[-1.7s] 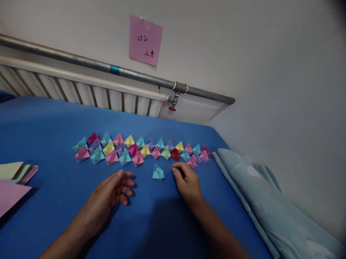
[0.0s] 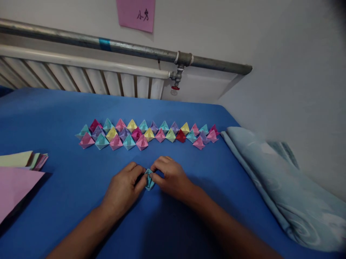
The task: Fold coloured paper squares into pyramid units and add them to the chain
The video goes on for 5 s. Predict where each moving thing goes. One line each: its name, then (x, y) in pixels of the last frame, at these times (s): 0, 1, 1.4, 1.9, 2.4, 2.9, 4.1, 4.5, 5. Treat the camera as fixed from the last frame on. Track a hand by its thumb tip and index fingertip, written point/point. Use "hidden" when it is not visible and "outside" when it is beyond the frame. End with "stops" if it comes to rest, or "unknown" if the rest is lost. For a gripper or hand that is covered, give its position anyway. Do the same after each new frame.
light blue origami pyramid unit: (149, 179) (148, 179) (147, 179) (148, 179) (148, 178) (148, 177) (154, 143) stops
right hand: (153, 173)/(152, 175) (149, 173)/(149, 175) (151, 171)/(149, 173) (155, 186)/(149, 184) (152, 190)/(150, 186) (147, 191)/(150, 190) (158, 147)/(156, 150) stops

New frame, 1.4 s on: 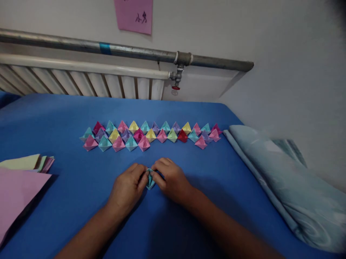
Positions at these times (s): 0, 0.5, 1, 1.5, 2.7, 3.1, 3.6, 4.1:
light blue origami pyramid unit: (150, 179) (150, 179) (151, 178) (151, 177) (156, 143) stops
right hand: (153, 171)/(152, 173) (158, 185)/(152, 184) (155, 190)/(153, 185) (150, 191)/(153, 189) (160, 147)/(158, 150) (158, 146)/(156, 150) (157, 148)/(156, 150) (166, 151)/(162, 152)

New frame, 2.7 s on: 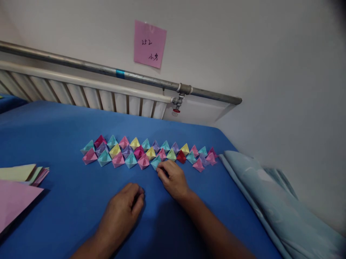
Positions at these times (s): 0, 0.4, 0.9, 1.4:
right hand: (159, 168)/(157, 170) (158, 167)/(155, 170) (157, 168)/(155, 170) (165, 172)/(161, 173)

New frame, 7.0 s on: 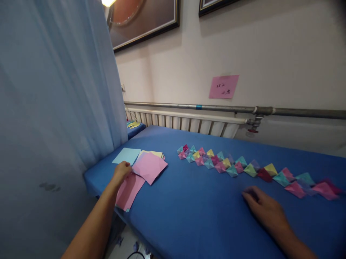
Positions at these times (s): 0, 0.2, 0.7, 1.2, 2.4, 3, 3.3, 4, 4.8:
lavender paper square: (135, 172) (136, 171) (137, 145) (186, 191) outside outside outside outside outside
left hand: (134, 164)/(131, 163) (135, 164)/(132, 164) (125, 149)/(125, 148) (171, 187)/(166, 185) outside (220, 256)/(209, 258) (220, 257)/(209, 258) outside outside
right hand: (245, 192)/(244, 194) (244, 192)/(244, 194) (244, 192)/(244, 194) (243, 217)/(239, 200) outside outside outside outside outside

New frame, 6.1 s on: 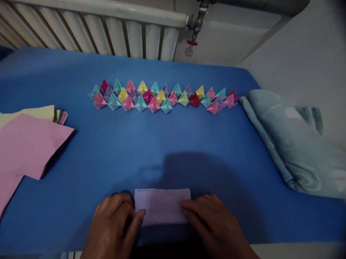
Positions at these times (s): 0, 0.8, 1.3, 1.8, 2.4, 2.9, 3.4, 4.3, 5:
lavender paper square: (163, 206) (163, 208) (162, 210) (163, 213) (163, 222) (163, 227) (160, 227) (160, 215) (159, 212)
left hand: (142, 211)/(135, 218) (146, 225)/(173, 219) (151, 226)/(177, 222) (127, 248)/(155, 224) (138, 252)/(155, 233) (161, 253)/(169, 236) (169, 254)/(175, 244) (167, 231)/(164, 231) (166, 225)/(160, 227)
right hand: (190, 206)/(181, 206) (188, 210)/(181, 207) (180, 258)/(174, 225) (192, 256)/(186, 227) (184, 234)/(181, 211) outside/(184, 238) (196, 242)/(188, 235) (193, 223)/(194, 225) (194, 219)/(196, 225)

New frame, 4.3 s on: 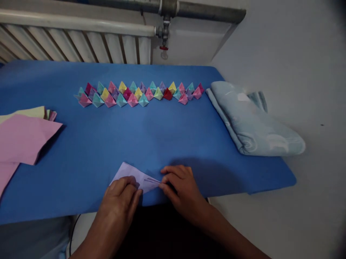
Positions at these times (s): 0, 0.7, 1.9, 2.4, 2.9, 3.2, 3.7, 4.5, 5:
lavender paper square: (135, 179) (135, 178) (133, 179) (131, 178) (133, 182) (132, 187) (135, 209) (146, 189) (146, 184)
left hand: (139, 188)/(139, 192) (139, 186)/(137, 191) (131, 194)/(153, 184) (132, 199)/(151, 189) (130, 210)/(138, 200) (130, 208)/(136, 202) (125, 221)/(131, 219) (133, 199)/(142, 192) (138, 196)/(143, 190)
right hand: (161, 183)/(162, 184) (161, 180)/(163, 184) (162, 180)/(164, 182) (157, 181)/(156, 168) (151, 195)/(148, 182) (155, 207)/(145, 197) (153, 219)/(146, 219) (146, 181)/(140, 172) (162, 194)/(156, 190)

